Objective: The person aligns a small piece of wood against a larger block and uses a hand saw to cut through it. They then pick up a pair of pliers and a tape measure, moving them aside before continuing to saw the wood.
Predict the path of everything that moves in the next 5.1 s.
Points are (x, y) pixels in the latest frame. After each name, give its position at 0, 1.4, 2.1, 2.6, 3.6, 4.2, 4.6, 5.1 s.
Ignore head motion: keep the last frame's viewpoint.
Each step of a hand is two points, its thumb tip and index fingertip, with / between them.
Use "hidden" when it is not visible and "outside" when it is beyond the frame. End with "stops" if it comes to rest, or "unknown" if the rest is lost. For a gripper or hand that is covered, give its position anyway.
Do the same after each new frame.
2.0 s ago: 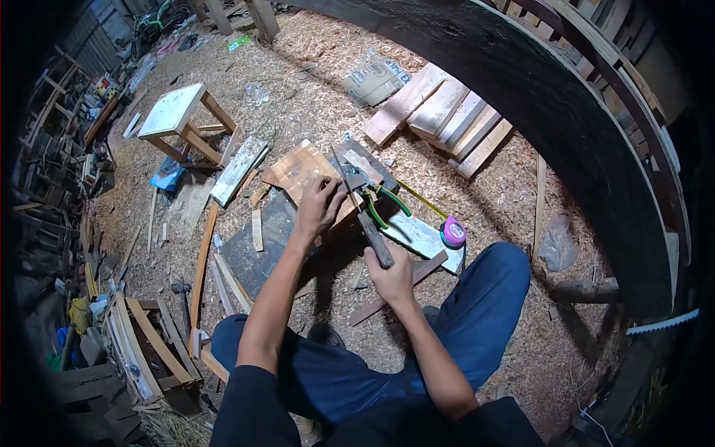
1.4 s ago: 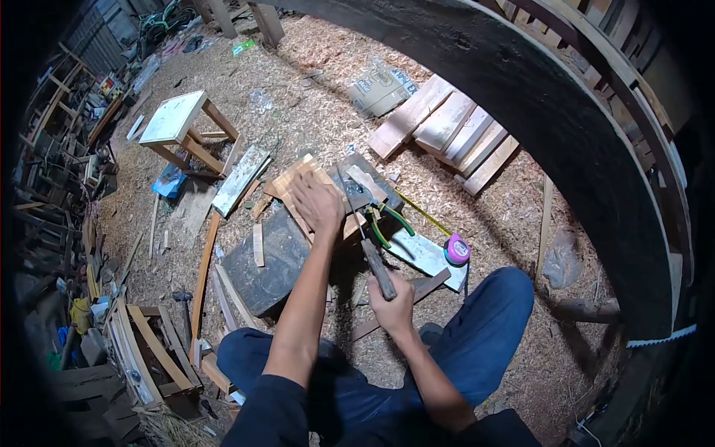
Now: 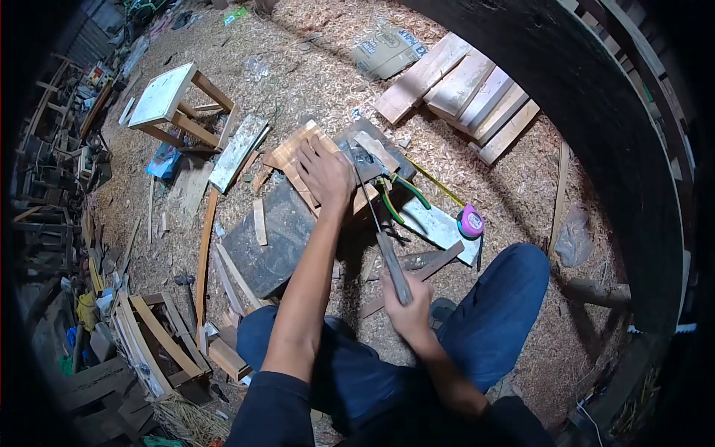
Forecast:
hand saw with dark handle: (378, 229) (385, 221) (381, 233) (368, 228) (370, 208) (374, 221) (365, 215) (359, 218)
left hand: (336, 150)/(311, 135) (333, 149)/(318, 133) (357, 194)/(348, 181) (356, 189)/(347, 178) (360, 192)/(352, 181) (358, 192)/(348, 183) stops
right hand: (384, 269)/(387, 274) (401, 270)/(403, 276) (398, 283)/(402, 291) (381, 271)/(388, 281) (384, 249)/(391, 259) (385, 258)/(390, 264) (382, 262)/(393, 276) (372, 259)/(384, 274)

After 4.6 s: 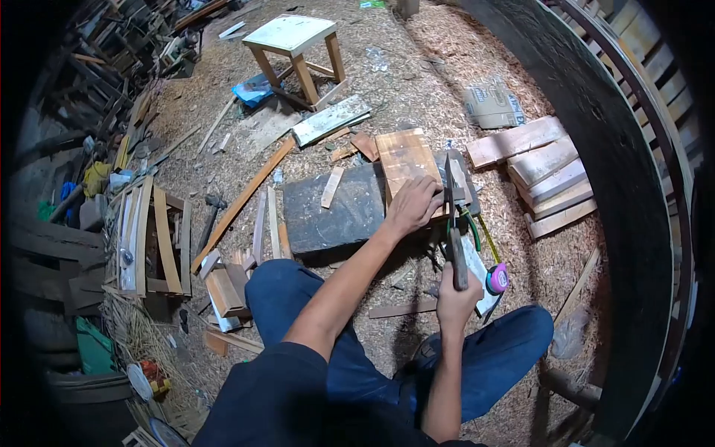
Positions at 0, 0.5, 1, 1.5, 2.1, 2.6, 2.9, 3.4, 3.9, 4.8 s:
hand saw with dark handle: (452, 221) (452, 220) (455, 238) (457, 219) (459, 244) (461, 229) (462, 249) (472, 232) (461, 231) (454, 208)
left hand: (443, 202)/(436, 191) (441, 202)/(437, 188) (443, 202)/(437, 190) (444, 204)/(439, 193) (444, 199)/(439, 187) (442, 202)/(439, 190) (444, 200)/(441, 189) (443, 190)/(442, 179) (434, 169)/(427, 154) (432, 162)/(424, 143)
right hand: (448, 264)/(449, 281) (447, 256)/(447, 274) (452, 275)/(451, 292) (453, 258)/(453, 273) (454, 278)/(454, 294) (460, 269)/(459, 281) (454, 287)/(454, 302) (463, 275)/(461, 288) (452, 276)/(450, 286) (449, 251)/(448, 262)

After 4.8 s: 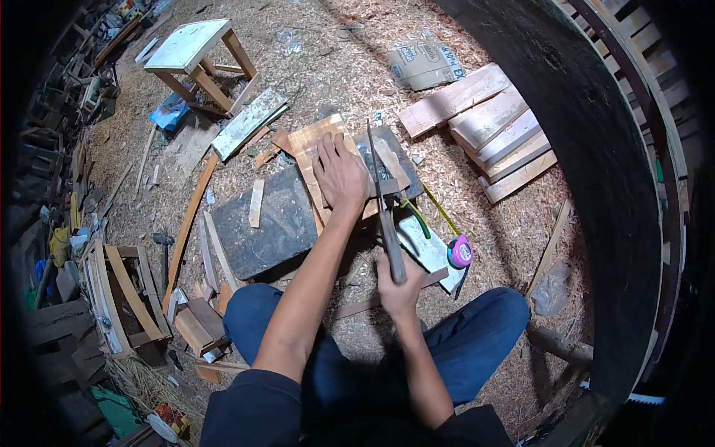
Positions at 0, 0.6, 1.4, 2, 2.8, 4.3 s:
hand saw with dark handle: (382, 207) (382, 201) (384, 203) (383, 208) (391, 241) (384, 203)
right hand: (384, 259)/(386, 270) (384, 255)/(388, 269) (383, 258)/(385, 266) (382, 265)/(387, 277) (392, 299)/(391, 302) (382, 251)/(391, 265)

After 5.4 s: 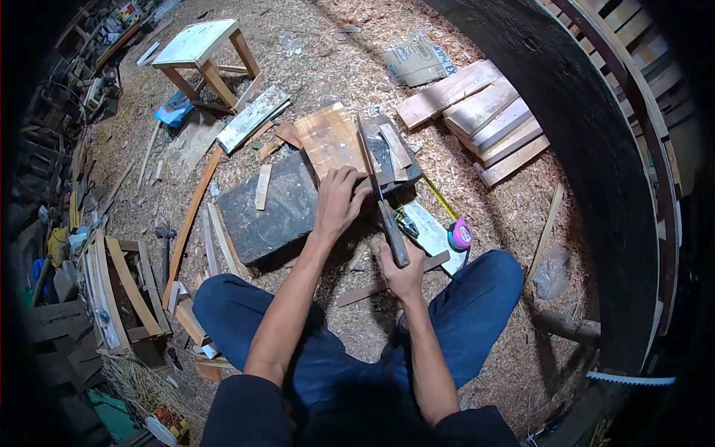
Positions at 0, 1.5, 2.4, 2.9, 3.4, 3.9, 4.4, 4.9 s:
hand saw with dark handle: (380, 197) (375, 189) (387, 218) (383, 197) (389, 228) (397, 255) (379, 203) (375, 193)
right hand: (383, 244)/(389, 255) (380, 239)/(387, 249) (392, 268)/(395, 275) (391, 247)/(393, 253) (393, 277)/(395, 284) (403, 306)/(408, 318) (385, 249)/(393, 264) (379, 237)/(388, 251)

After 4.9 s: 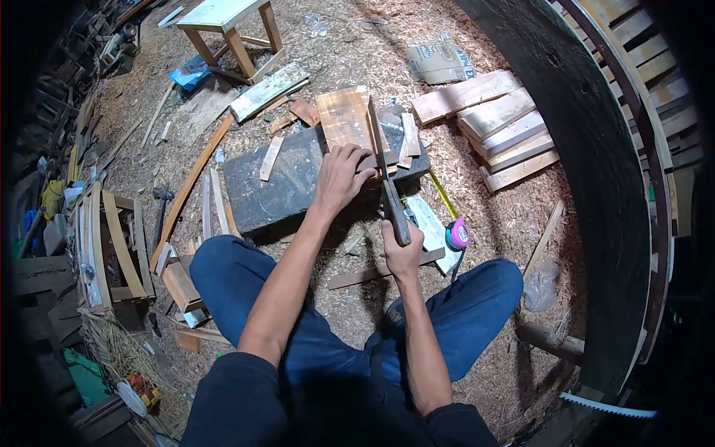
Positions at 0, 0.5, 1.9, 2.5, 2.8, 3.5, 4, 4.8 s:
hand saw with dark handle: (385, 177) (387, 185) (381, 169) (388, 197) (391, 212) (394, 215) (393, 203) (389, 208)
left hand: (371, 171)/(367, 154) (373, 167)/(369, 152) (372, 164)/(368, 153) (374, 170)/(370, 156) (372, 167)/(370, 154) (368, 161)/(366, 147) (367, 165)/(365, 158) (354, 152)/(344, 149)
right hand: (384, 220)/(390, 236) (387, 232)/(390, 244) (382, 216)/(388, 230) (385, 249)/(390, 261) (391, 260)/(392, 270) (396, 268)/(399, 278) (392, 257)/(394, 268) (389, 258)/(391, 267)

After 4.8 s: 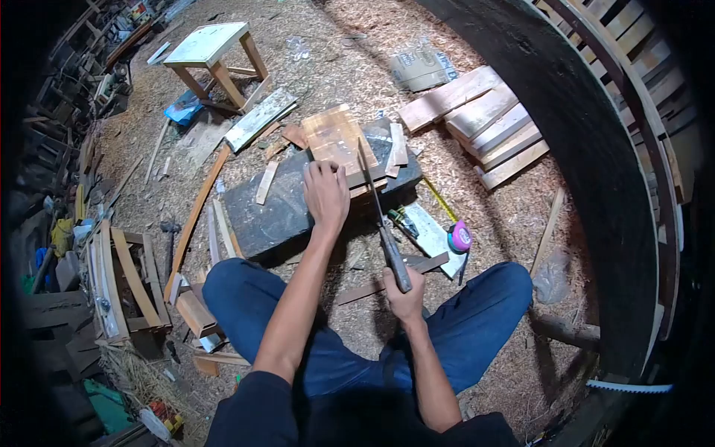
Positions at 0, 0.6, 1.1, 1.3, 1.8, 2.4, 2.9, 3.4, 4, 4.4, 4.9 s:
hand saw with dark handle: (381, 220) (342, 233) (331, 229) (331, 228) (337, 226) (330, 229) (373, 221) (380, 220) (385, 220) (378, 205) (381, 224)
small dark wood strip: (362, 177) (322, 187) (318, 184) (319, 183) (316, 186) (316, 186) (356, 172) (366, 173) (376, 173) stops
left hand: (342, 170)/(333, 168) (295, 181)/(294, 194) (303, 175)/(297, 191) (301, 174)/(298, 192) (306, 197)/(300, 186) (297, 186)/(301, 164) (341, 166)/(348, 139) (340, 148)/(336, 124) (349, 146)/(332, 127) (351, 145)/(341, 130) (366, 181)/(362, 169)
right hand: (386, 269)/(390, 277) (349, 281)/(359, 291) (341, 277)/(351, 289) (343, 275)/(353, 288) (351, 272)/(356, 280) (341, 279)/(343, 282) (373, 269)/(376, 279) (380, 268)/(383, 280) (388, 269)/(390, 276) (379, 251)/(378, 255) (381, 272)/(381, 276)

